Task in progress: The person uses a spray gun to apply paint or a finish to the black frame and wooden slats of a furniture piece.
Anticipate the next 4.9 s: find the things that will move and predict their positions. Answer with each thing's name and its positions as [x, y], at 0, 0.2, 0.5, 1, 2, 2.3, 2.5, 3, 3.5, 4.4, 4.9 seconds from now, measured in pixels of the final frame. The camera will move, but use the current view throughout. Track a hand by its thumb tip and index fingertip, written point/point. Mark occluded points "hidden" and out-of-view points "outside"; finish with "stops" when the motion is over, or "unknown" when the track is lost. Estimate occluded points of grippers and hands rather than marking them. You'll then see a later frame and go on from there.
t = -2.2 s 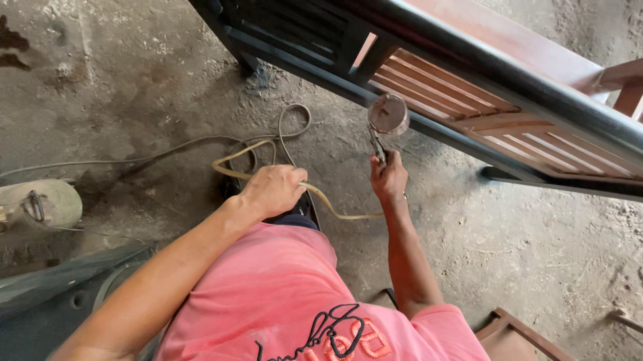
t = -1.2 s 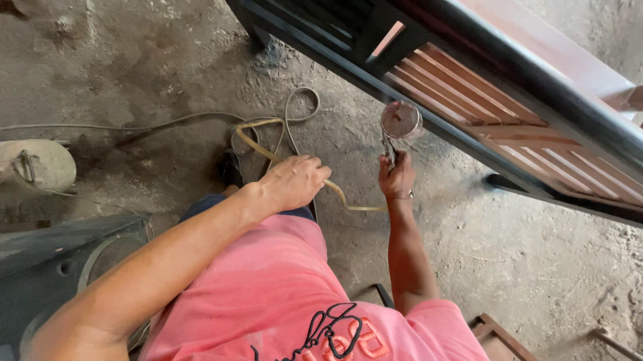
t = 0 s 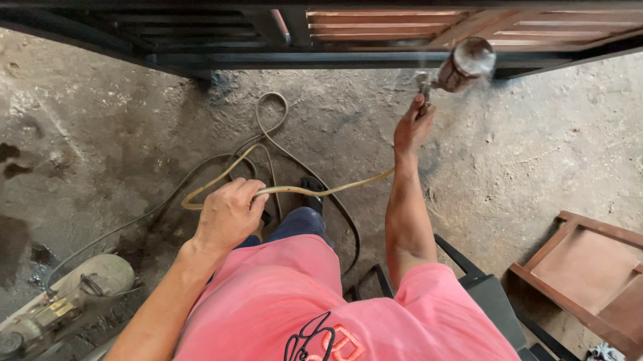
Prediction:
metal spray gun with paint cup: [448, 76] [445, 76] [398, 80] [373, 98] [433, 141] [409, 114] [405, 113] [454, 169] [396, 128] [463, 122] [424, 102]
long yellowish air hose: [263, 192] [260, 192] [259, 195] [258, 197] [254, 206] [270, 213] [285, 215] [316, 232] [329, 242] [315, 234] [325, 234]
left hand: [265, 196]/[262, 189] [263, 197]/[260, 191] [261, 197]/[258, 190] [260, 199]/[257, 192] [255, 211]/[253, 205] [271, 218]/[269, 213] [287, 220]/[284, 215] [320, 234]/[315, 228] [333, 243]/[327, 238] [320, 237]/[313, 230] [330, 235]/[324, 231]
right hand: [420, 98]/[415, 110] [418, 96]/[413, 110] [376, 106]/[379, 118] [356, 127]/[365, 124] [403, 165]/[420, 153] [391, 146]/[406, 142] [391, 148]/[404, 144] [432, 194]/[442, 179] [395, 159]/[408, 147] [443, 164]/[450, 141] [415, 140]/[423, 134]

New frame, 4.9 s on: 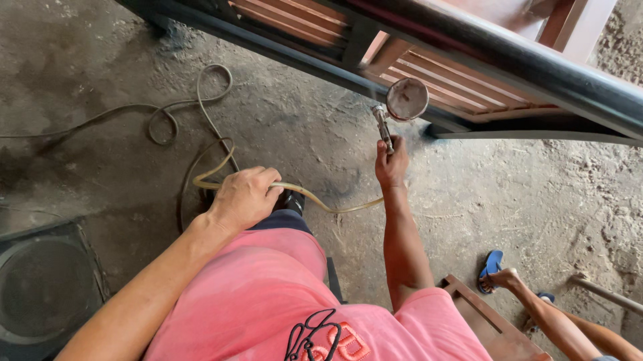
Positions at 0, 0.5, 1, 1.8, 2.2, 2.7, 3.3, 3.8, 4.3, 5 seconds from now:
metal spray gun with paint cup: [397, 110] [400, 115] [451, 158] [419, 144] [340, 125] [425, 142] [328, 113] [348, 124] [431, 151] [478, 205]
long yellowish air hose: [276, 185] [280, 182] [281, 162] [252, 133] [247, 140] [253, 135] [245, 132] [248, 135] [269, 132] [276, 136]
left hand: [281, 187]/[276, 182] [282, 187]/[278, 179] [286, 165]/[282, 157] [250, 134]/[252, 125] [245, 141]/[248, 131] [252, 137]/[254, 129] [247, 135]/[248, 125] [250, 139]/[251, 130] [269, 134]/[271, 127] [274, 139]/[276, 130]
right hand: [380, 140]/[388, 140] [381, 145]/[388, 144] [411, 189]/[419, 157] [386, 158]/[379, 164] [322, 148]/[326, 153] [391, 149]/[387, 155] [309, 131]/[320, 134] [327, 144]/[339, 140] [392, 155]/[397, 161] [417, 186]/[439, 184]

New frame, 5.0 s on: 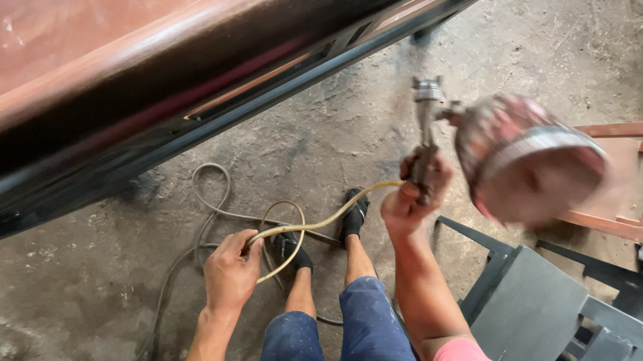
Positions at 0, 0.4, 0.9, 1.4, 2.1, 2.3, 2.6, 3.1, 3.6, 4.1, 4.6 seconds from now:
metal spray gun with paint cup: [482, 150] [425, 125] [373, 103] [350, 171] [323, 159] [323, 147] [330, 146] [327, 147] [336, 161] stops
long yellowish air hose: [258, 236] [260, 236] [268, 238] [302, 255] [274, 199] [283, 202] [286, 204] [284, 202] [282, 207] [282, 201] [284, 206]
left hand: [260, 240]/[254, 231] [261, 239]/[257, 231] [270, 241]/[265, 232] [286, 235]/[282, 228] [271, 200]/[270, 195] [289, 200]/[282, 194] [291, 204]/[280, 201] [289, 203]/[278, 200] [287, 207]/[276, 206] [290, 201]/[277, 199] [291, 206]/[277, 204]
right hand: [414, 183]/[428, 153] [386, 161]/[399, 138] [356, 142]/[368, 138] [343, 211]/[345, 191] [330, 200]/[321, 182] [333, 188]/[324, 173] [340, 183]/[326, 162] [340, 185]/[327, 167] [348, 200]/[331, 173] [346, 190]/[332, 171] [351, 185]/[331, 161]

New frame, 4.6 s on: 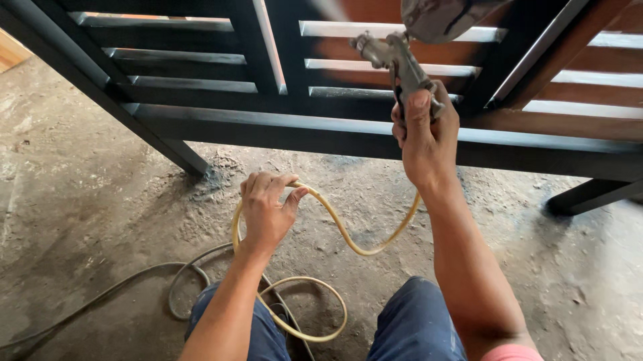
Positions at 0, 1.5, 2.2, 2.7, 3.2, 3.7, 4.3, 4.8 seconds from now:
metal spray gun with paint cup: [414, 42] [416, 17] [346, 42] [364, 42] hidden hidden [258, 68] [381, 139]
long yellowish air hose: [300, 186] [301, 185] [273, 178] [270, 187] [208, 209] [198, 200] [255, 196] [317, 203]
left hand: [310, 191]/[295, 179] [314, 192]/[299, 179] [289, 182]/[271, 172] [285, 185]/[266, 176] [223, 207]/[203, 203] [212, 198]/[194, 195] [266, 202]/[252, 192] [327, 209]/[317, 199]
right hand: [422, 98]/[404, 96] [442, 66]/[414, 63] [361, 75]/[333, 59] [378, 73]/[353, 54] [148, 7]/[155, 32] outside/[120, 23] [258, 138]/[262, 131] [366, 194]/[369, 191]

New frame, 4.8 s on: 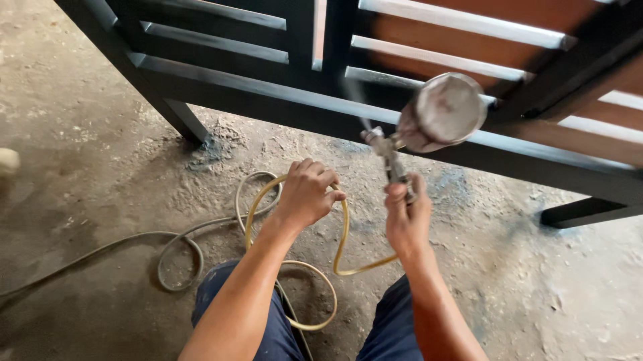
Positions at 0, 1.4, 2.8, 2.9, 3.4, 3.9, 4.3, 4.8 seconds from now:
metal spray gun with paint cup: [417, 130] [451, 159] [426, 197] [427, 200] [502, 232] [444, 181] [461, 166] [471, 152]
long yellowish air hose: [337, 189] [347, 190] [351, 246] [347, 239] [341, 195] [326, 183] [321, 182] [321, 184]
left hand: [347, 196]/[336, 184] [355, 195]/[340, 188] [353, 253]/[347, 238] [351, 246]/[343, 235] [342, 192]/[328, 190] [330, 186]/[318, 176] stops
right hand: [397, 185]/[394, 182] [419, 209]/[419, 205] [405, 228]/[394, 227] [405, 231]/[393, 230] [456, 263]/[441, 254] [386, 233]/[397, 223] [397, 206]/[409, 214] [401, 194]/[420, 203]

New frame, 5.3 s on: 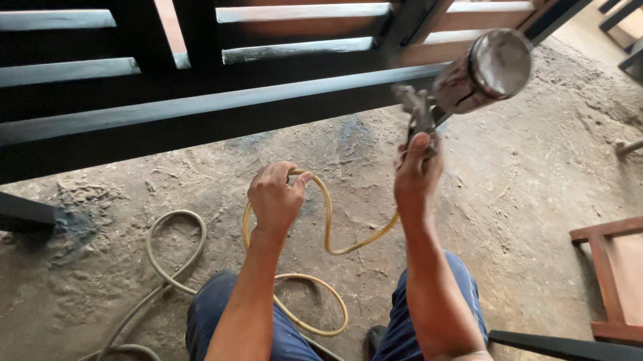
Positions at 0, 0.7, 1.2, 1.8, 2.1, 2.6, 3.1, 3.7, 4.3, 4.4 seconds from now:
metal spray gun with paint cup: [454, 90] [454, 86] [447, 121] [374, 140] [382, 137] [509, 94] [497, 76] [425, 88] [372, 130] [376, 127]
long yellowish air hose: [300, 172] [312, 184] [379, 193] [413, 191] [412, 191] [382, 173] [380, 174] [380, 186] [408, 183] [415, 179]
left hand: [309, 176]/[294, 170] [319, 186]/[306, 181] [381, 180]/[383, 165] [414, 173]/[422, 167] [416, 170]/[422, 165] [384, 180]/[376, 171] [379, 178]/[374, 169] [382, 178]/[374, 167] [410, 169]/[415, 161] [421, 164]/[422, 156]
right hand: [425, 136]/[411, 132] [434, 121]/[424, 129] [417, 161]/[414, 159] [380, 190]/[382, 167] [392, 185]/[394, 162] [487, 120]/[471, 124] [495, 94]/[476, 103] [418, 123]/[403, 136] [384, 181]/[382, 158] [386, 178]/[384, 157]

